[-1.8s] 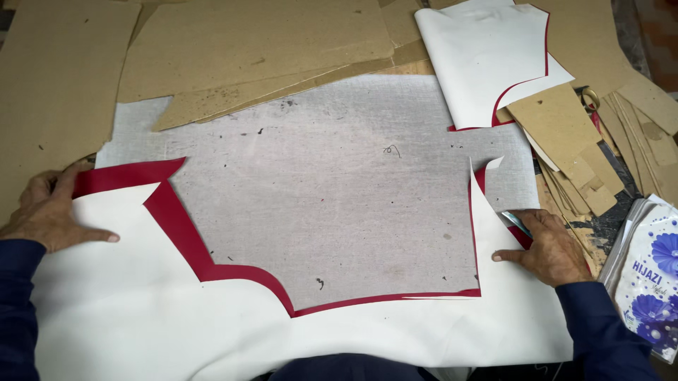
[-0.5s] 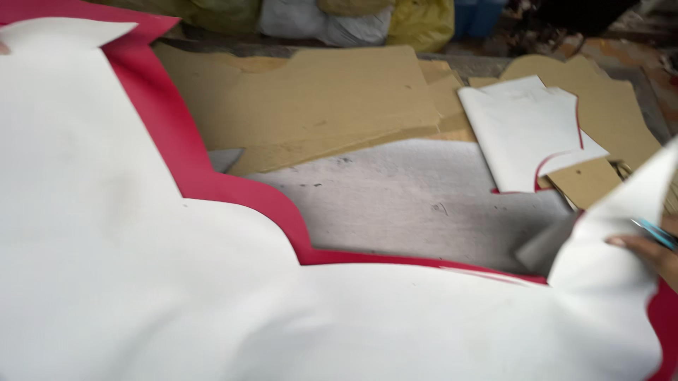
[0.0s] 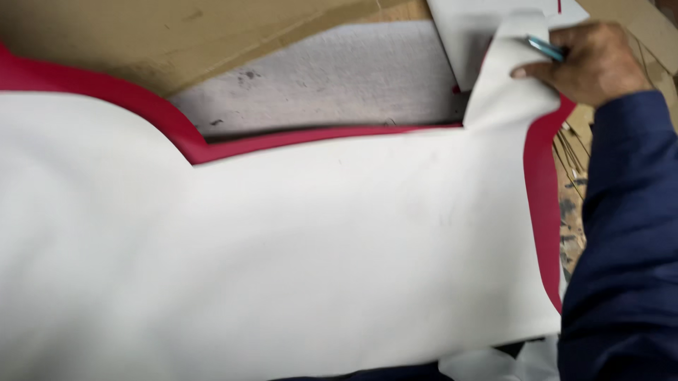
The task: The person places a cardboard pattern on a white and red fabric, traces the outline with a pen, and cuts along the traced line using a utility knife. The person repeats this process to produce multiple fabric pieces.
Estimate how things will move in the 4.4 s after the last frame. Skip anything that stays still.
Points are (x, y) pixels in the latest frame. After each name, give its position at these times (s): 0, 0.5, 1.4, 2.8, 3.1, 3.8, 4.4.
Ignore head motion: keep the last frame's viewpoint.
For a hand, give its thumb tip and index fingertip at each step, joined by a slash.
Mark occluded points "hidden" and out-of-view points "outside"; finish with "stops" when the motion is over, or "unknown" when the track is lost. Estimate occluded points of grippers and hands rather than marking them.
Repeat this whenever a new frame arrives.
large white and red fabric sheet: (201, 254) (219, 221) (199, 244) (188, 212) stops
cardboard pattern with curved notch: (169, 26) (169, 26) (169, 26) (169, 26) (169, 26) (169, 26) outside
teal utility knife: (546, 49) (540, 137) (542, 178) stops
right hand: (520, 74)/(548, 59) (522, 139)/(538, 124) (490, 221)/(536, 209) (357, 258)/(382, 206) (358, 260)/(381, 207) (365, 158)/(381, 134) outside

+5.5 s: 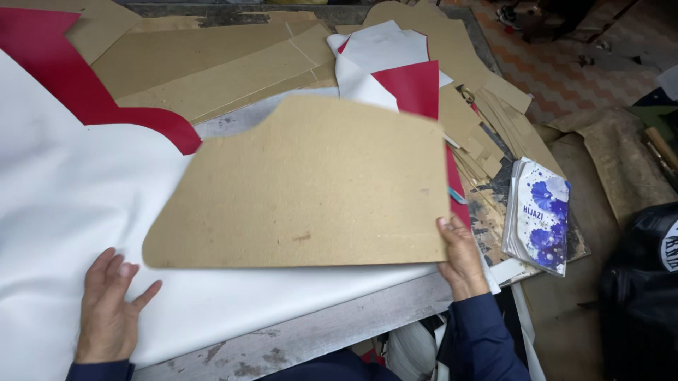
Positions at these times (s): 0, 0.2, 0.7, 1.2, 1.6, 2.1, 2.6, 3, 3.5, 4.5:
cardboard pattern with curved notch: (312, 190) (297, 217) (293, 243) (299, 238) (301, 240) (299, 245) (303, 245) (305, 245) (297, 246) (310, 243)
teal utility knife: (457, 196) (457, 196) (457, 196) (457, 196) (457, 196) (457, 196) (457, 196) (457, 196) (439, 170) (451, 270)
left hand: (128, 262)/(114, 246) (157, 260)/(110, 249) (168, 318)/(143, 287) (187, 359)/(155, 315) (190, 362)/(164, 322) (199, 349)/(183, 319) (205, 346)/(193, 314) (205, 358)/(195, 324) (207, 350)/(199, 315) (218, 341)/(208, 309)
right hand: (441, 215)/(436, 208) (419, 228)/(414, 220) (416, 229)/(422, 216) (425, 262)/(430, 236) (417, 283)/(424, 246) (418, 281)/(426, 250) (423, 278)/(432, 253) (427, 277)/(436, 254) (451, 181)/(454, 163) (436, 271)/(442, 255)

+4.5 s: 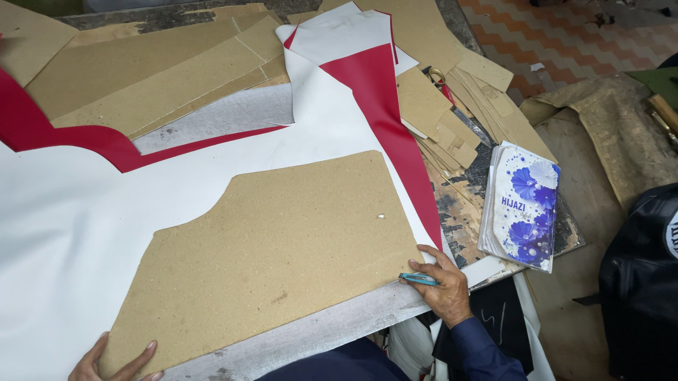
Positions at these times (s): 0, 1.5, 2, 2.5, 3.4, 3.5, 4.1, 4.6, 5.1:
cardboard pattern with curved notch: (273, 256) (287, 247) (275, 253) stops
teal utility knife: (421, 279) (417, 268) (412, 274) (445, 228) (387, 161) (387, 165) (436, 287) (446, 249) (417, 261)
left hand: (175, 366)/(166, 333) (311, 323)/(313, 316) (337, 252)/(331, 239) (393, 218)/(376, 156) (393, 218)/(377, 151) (394, 218)/(378, 151) (394, 218)/(378, 153) (393, 218)/(379, 151) (362, 229)/(349, 185)
right hand: (403, 282)/(410, 263) (405, 283)/(416, 265) (407, 282)/(415, 264) (450, 220)/(436, 218) (388, 161)/(387, 150) (391, 166)/(388, 153) (439, 296)/(436, 275) (447, 255)/(447, 233) (402, 274)/(410, 241)

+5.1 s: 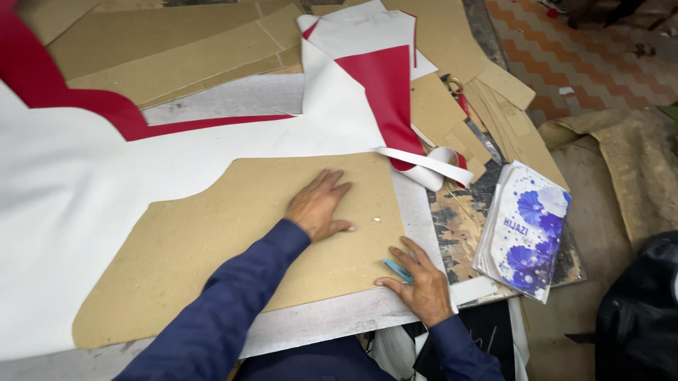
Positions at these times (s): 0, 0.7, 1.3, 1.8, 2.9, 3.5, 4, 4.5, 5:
teal utility knife: (399, 271) (405, 270) (403, 274) (406, 273) (184, 339) (80, 351) (85, 361) (80, 355) (83, 352)
left hand: (348, 230)/(342, 184) (124, 350)/(111, 315) (131, 349)/(115, 322) (125, 348)/(114, 319) (138, 282)/(180, 263) (126, 294)/(191, 261) (174, 270)/(190, 263) (164, 272)/(197, 266) (160, 279)/(206, 266)
right hand: (382, 282)/(396, 250) (380, 289)/(396, 251) (378, 293)/(391, 256) (381, 293)/(393, 255) (185, 344)/(174, 327) (72, 351)/(67, 329) (85, 365)/(83, 342) (97, 355)/(72, 345) (112, 363)/(79, 345)

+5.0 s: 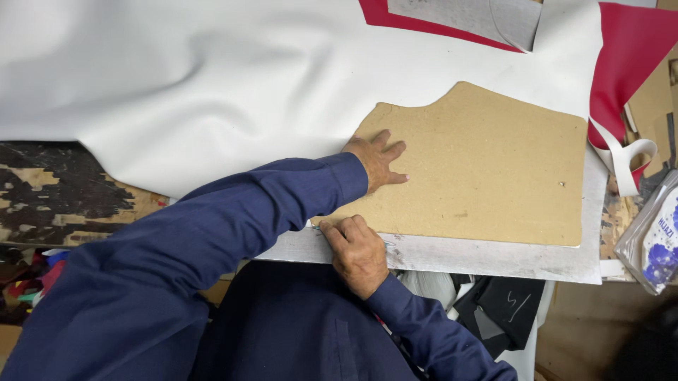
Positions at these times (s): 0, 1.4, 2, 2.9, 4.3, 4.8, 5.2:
teal utility knife: (321, 229) (528, 245) (581, 245) (559, 269) (332, 162) (352, 136) (399, 75)
left hand: (366, 181)/(407, 181) (366, 173)/(400, 181) (360, 179)/(376, 183) (355, 166)/(394, 166) (380, 234)/(382, 183) (379, 222)/(389, 181) (378, 224)/(389, 187)
right hand: (343, 245)/(324, 222) (522, 251)/(506, 237) (598, 256)/(584, 244) (540, 273)/(544, 260) (330, 184)/(312, 181) (350, 160)/(333, 150) (388, 95)/(379, 93)

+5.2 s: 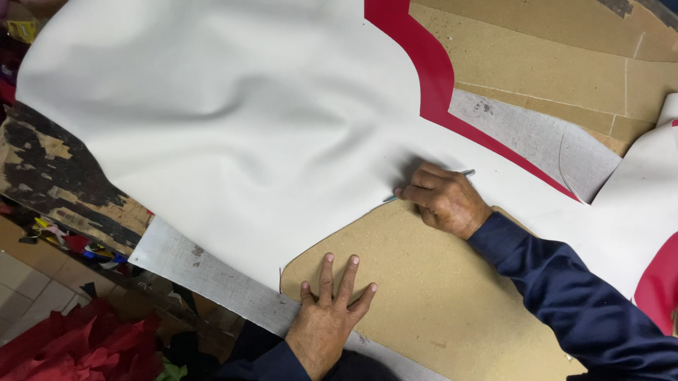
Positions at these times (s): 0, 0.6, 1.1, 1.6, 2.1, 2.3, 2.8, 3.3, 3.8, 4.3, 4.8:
teal utility knife: (428, 186) (436, 183) (419, 201) (427, 209) (461, 220) (472, 221) (507, 209) (521, 193) (532, 170) (608, 366) outside
left hand: (345, 322)/(373, 288) (358, 328)/(369, 278) (413, 256)/(401, 209) (412, 257)/(398, 211) (414, 255)/(398, 211) (414, 255)/(399, 212) (413, 256)/(398, 212) (414, 255)/(399, 212) (414, 254)/(400, 211) (408, 256)/(397, 211) (408, 247)/(394, 201)
right hand: (409, 200)/(399, 196) (444, 194)/(435, 183) (425, 202)/(424, 200) (430, 210)/(423, 199) (459, 221)/(449, 212) (471, 222)/(459, 215) (498, 215)/(480, 210) (511, 206)/(496, 199) (529, 185)/(510, 183) (588, 340)/(609, 342) outside

